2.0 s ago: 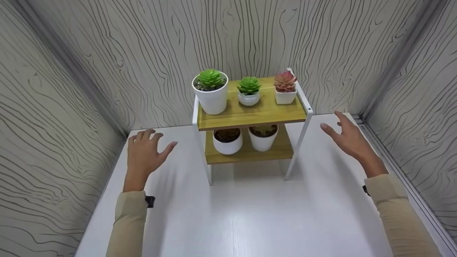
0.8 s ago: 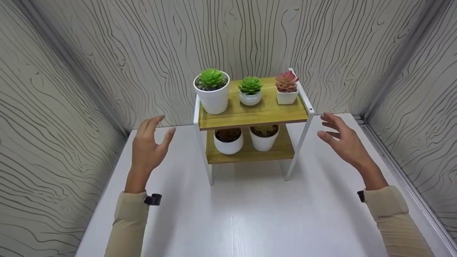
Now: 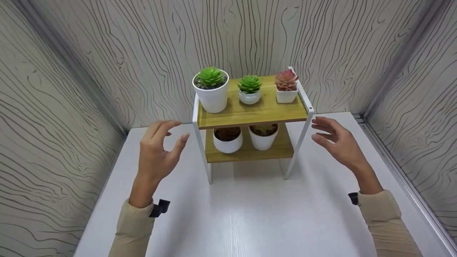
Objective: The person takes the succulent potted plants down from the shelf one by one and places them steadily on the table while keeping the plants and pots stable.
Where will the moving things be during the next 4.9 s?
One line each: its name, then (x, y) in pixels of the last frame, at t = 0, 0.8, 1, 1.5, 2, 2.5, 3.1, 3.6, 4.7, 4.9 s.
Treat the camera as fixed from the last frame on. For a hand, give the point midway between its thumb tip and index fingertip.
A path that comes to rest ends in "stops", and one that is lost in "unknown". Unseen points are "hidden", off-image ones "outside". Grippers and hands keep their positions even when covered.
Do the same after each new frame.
left hand: (190, 135) (194, 115) (200, 109) (212, 97) (212, 91) (212, 89) (220, 89) stops
right hand: (318, 134) (310, 139) (309, 139) stops

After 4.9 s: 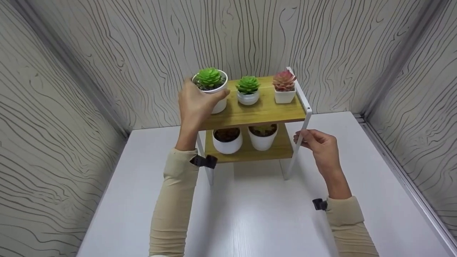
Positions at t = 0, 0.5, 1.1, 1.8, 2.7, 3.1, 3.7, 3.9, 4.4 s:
green succulent in tall white pot: (211, 90) (212, 88) (212, 90) (221, 109) (219, 138) (218, 149) (210, 163) (207, 167) (195, 173)
left hand: (218, 91) (220, 89) (222, 91) (230, 109) (226, 139) (226, 151) (218, 166) (214, 170) (201, 177)

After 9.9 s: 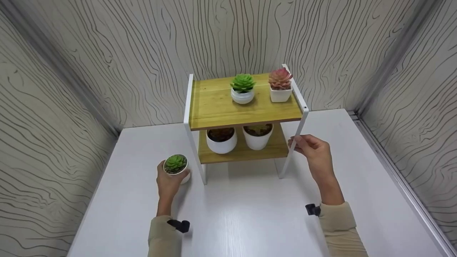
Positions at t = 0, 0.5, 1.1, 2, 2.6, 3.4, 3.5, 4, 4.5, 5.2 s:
left hand: (182, 171) (183, 172) (184, 174) (180, 175) (176, 170) (185, 169) (186, 170) (189, 165) (190, 160) (199, 154)

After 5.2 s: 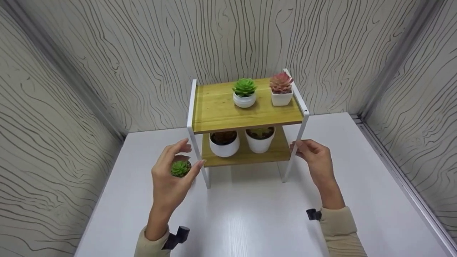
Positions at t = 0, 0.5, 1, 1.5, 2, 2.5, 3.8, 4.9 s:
left hand: (202, 157) (206, 150) (213, 139) (222, 128) (230, 123) (237, 114) (244, 101) (253, 106)

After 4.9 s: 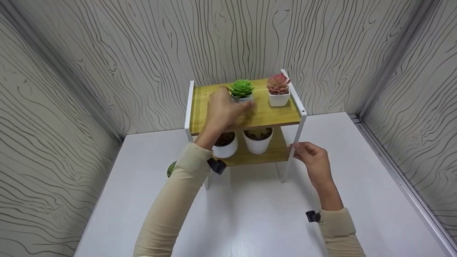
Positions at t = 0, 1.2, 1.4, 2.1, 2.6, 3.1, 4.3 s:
green succulent in small round white pot: (241, 94) (241, 93) (240, 92) (243, 90) (247, 93) (247, 96) (240, 120)
left hand: (250, 107) (251, 108) (250, 106) (255, 104) (257, 108) (258, 111) (251, 135)

